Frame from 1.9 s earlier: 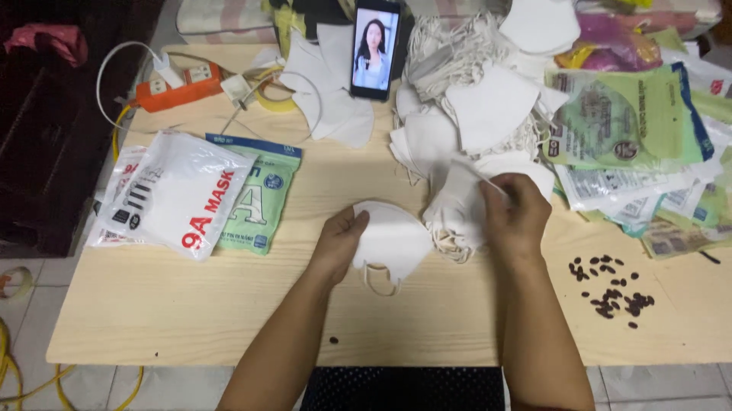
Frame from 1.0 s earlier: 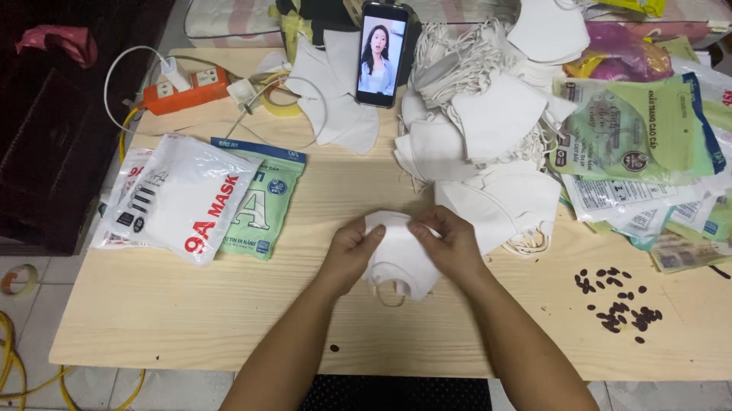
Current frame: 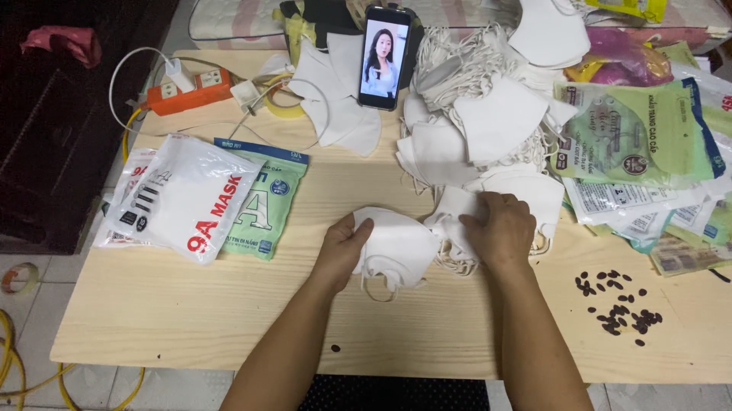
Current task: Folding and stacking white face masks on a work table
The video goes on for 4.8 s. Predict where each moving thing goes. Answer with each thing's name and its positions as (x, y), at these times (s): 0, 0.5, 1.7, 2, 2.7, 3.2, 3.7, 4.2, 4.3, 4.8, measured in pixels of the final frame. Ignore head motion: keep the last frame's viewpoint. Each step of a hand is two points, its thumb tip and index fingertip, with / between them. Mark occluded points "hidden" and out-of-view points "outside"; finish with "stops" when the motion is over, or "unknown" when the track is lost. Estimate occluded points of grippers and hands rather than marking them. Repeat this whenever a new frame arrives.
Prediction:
thick stack of white masks: (396, 243) (393, 241) (393, 248) (398, 251) (393, 239) (386, 231) (387, 240) (395, 247) stops
white face mask: (456, 217) (456, 217) (411, 251) (410, 253) hidden hidden hidden hidden hidden hidden
white face mask: hidden hidden hidden hidden (459, 214) (447, 226) (421, 256) (406, 252) (404, 252) hidden
left hand: (368, 218)/(373, 212) (365, 215)/(370, 209) (374, 217)/(382, 212) (385, 226)/(393, 222) (366, 228)/(360, 192) (365, 218)/(371, 211) (367, 214)/(376, 217) (375, 220)/(380, 222) (372, 219)/(377, 220) (369, 224)/(372, 216)
right hand: (465, 222)/(482, 199) (467, 209)/(475, 199) (406, 236)/(415, 227) (406, 240)/(412, 232) (470, 219)/(485, 194) (460, 208)/(472, 195) (437, 229)/(442, 217) (417, 229)/(419, 220) (414, 233)/(419, 217) (456, 215)/(470, 190)

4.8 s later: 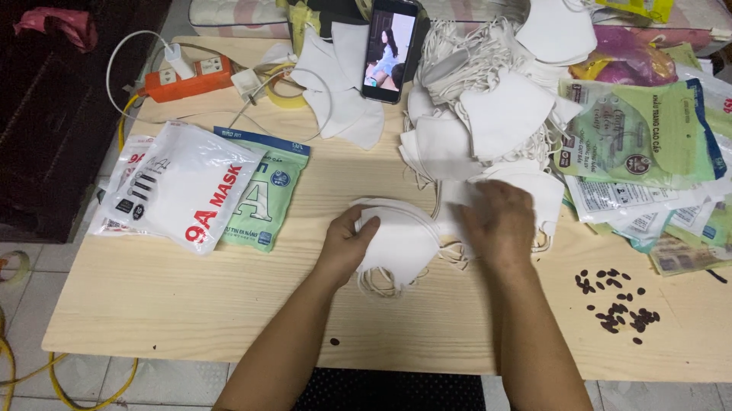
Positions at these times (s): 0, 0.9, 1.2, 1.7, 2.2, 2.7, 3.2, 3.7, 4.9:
few white face masks: (460, 211) (454, 235) (414, 243) (422, 230) (413, 242) hidden hidden hidden hidden
left hand: (370, 218)/(373, 210) (373, 215)/(378, 209) (375, 211)/(385, 218) (367, 207)/(379, 214) (380, 214)/(389, 221) (375, 207)/(383, 217) (379, 219)/(366, 184) (346, 194)/(355, 182) (377, 214)/(382, 208)
right hand: (459, 211)/(473, 186) (471, 207)/(484, 193) (428, 220)/(436, 209) (453, 209)/(456, 205) (430, 218)/(436, 211) (430, 214)/(438, 196) (430, 214)/(420, 195) (410, 246)/(410, 230) (407, 229)/(396, 209)

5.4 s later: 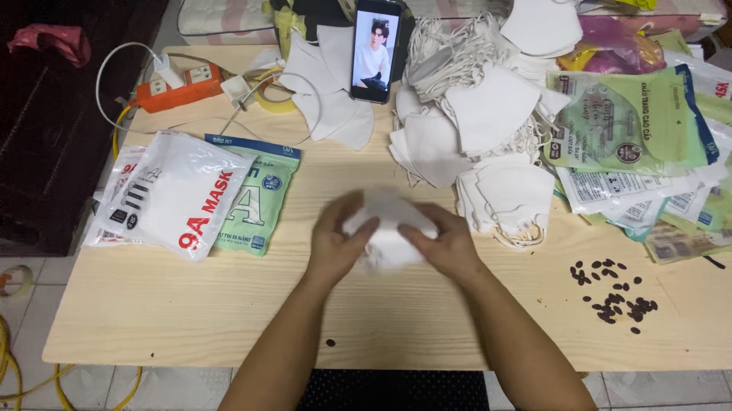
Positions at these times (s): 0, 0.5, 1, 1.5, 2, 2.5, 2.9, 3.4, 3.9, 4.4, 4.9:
thick stack of white masks: (389, 231) (367, 246) (365, 246) (368, 250) (370, 253) (368, 251) (367, 250) (368, 248) (370, 250) (371, 253) (373, 255)
left hand: (378, 222)/(358, 197) (338, 201)/(357, 201) (344, 194)/(370, 201) (346, 197)/(369, 203) (351, 199)/(369, 206) (350, 195)/(374, 206) (348, 193)/(374, 204) (347, 195)/(371, 205) stops
right hand: (403, 230)/(410, 207) (371, 274)/(377, 240) (389, 241)/(390, 211) (378, 251)/(375, 225) (390, 244)/(383, 226) (379, 255)/(376, 225) (387, 246)/(378, 224) (383, 250)/(376, 218) (383, 247)/(380, 213) (382, 249)/(376, 228) (389, 242)/(382, 219)

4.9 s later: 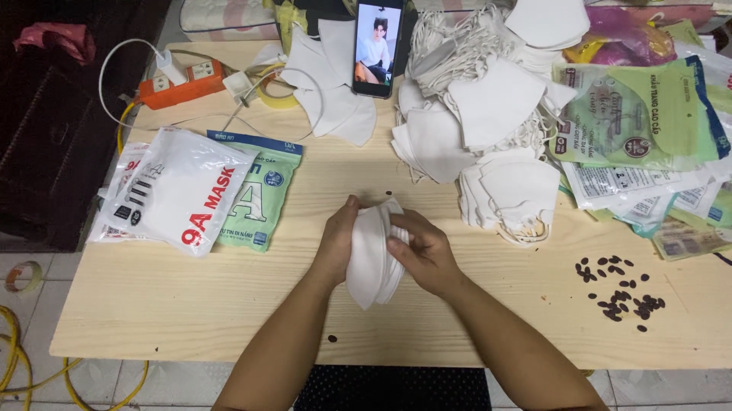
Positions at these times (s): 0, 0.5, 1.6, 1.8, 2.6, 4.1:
thick stack of white masks: (375, 252) (375, 252) (376, 250) (380, 232) (397, 204) (190, 245)
light green mask pouch: (627, 113) (627, 113) (627, 113) (627, 113) (627, 113) (346, 267)
left hand: (353, 197)/(372, 204) (351, 198)/(367, 205) (360, 198)/(363, 202) (336, 187)/(343, 184) (372, 229)/(370, 202) (228, 264)/(239, 266)
right hand: (391, 240)/(383, 216) (386, 242)/(380, 217) (392, 240)/(398, 192) (405, 224)/(417, 188) (422, 226)/(431, 178) (355, 224)/(345, 221)

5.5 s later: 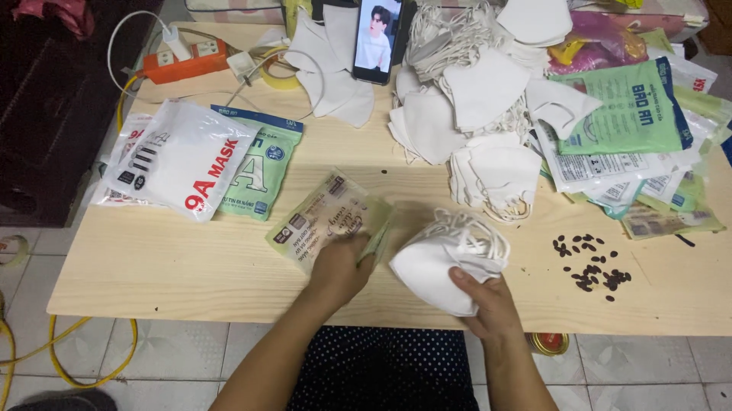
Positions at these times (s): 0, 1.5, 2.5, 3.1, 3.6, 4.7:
light green mask pouch: (329, 223) (379, 305) (157, 141) stops
small bundle of white masks: (485, 91) (485, 91) (485, 91) (485, 91) (485, 91) (442, 173)
left hand: (372, 256)/(365, 254) (336, 298)/(317, 260) (169, 181)/(85, 184) (364, 190)/(355, 167) (352, 168)/(350, 157) (343, 163)/(344, 155)
right hand: (452, 272)/(455, 245) (379, 284)/(373, 274) (581, 262)/(601, 244) (585, 246)/(590, 235) (431, 264)/(430, 274) (468, 151)/(464, 136)

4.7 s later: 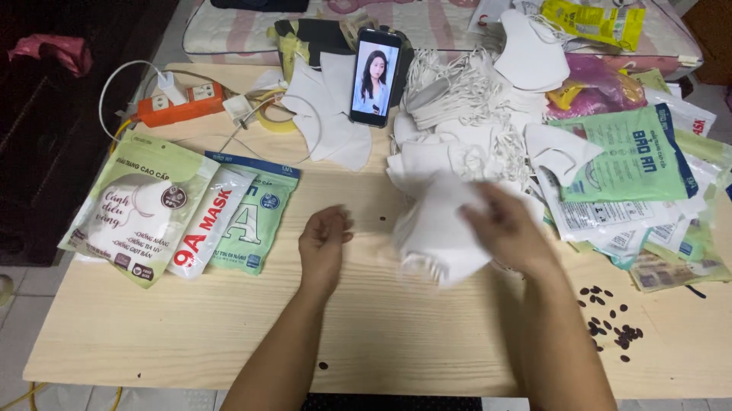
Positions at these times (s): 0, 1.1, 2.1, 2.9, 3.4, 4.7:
small bundle of white masks: (444, 232) (410, 257) stops
white face mask: hidden hidden hidden (356, 225) (360, 235) (340, 217)
left hand: (339, 217)/(341, 207) (375, 228)/(376, 209) (361, 287)/(364, 269) (321, 205)/(329, 204) (335, 213)/(345, 204) (315, 206)/(325, 201)
right hand: (472, 211)/(467, 193) (418, 244)/(423, 228) (422, 245)/(422, 231) (412, 247)/(425, 223) (413, 250)/(421, 227) (416, 235)/(418, 224)

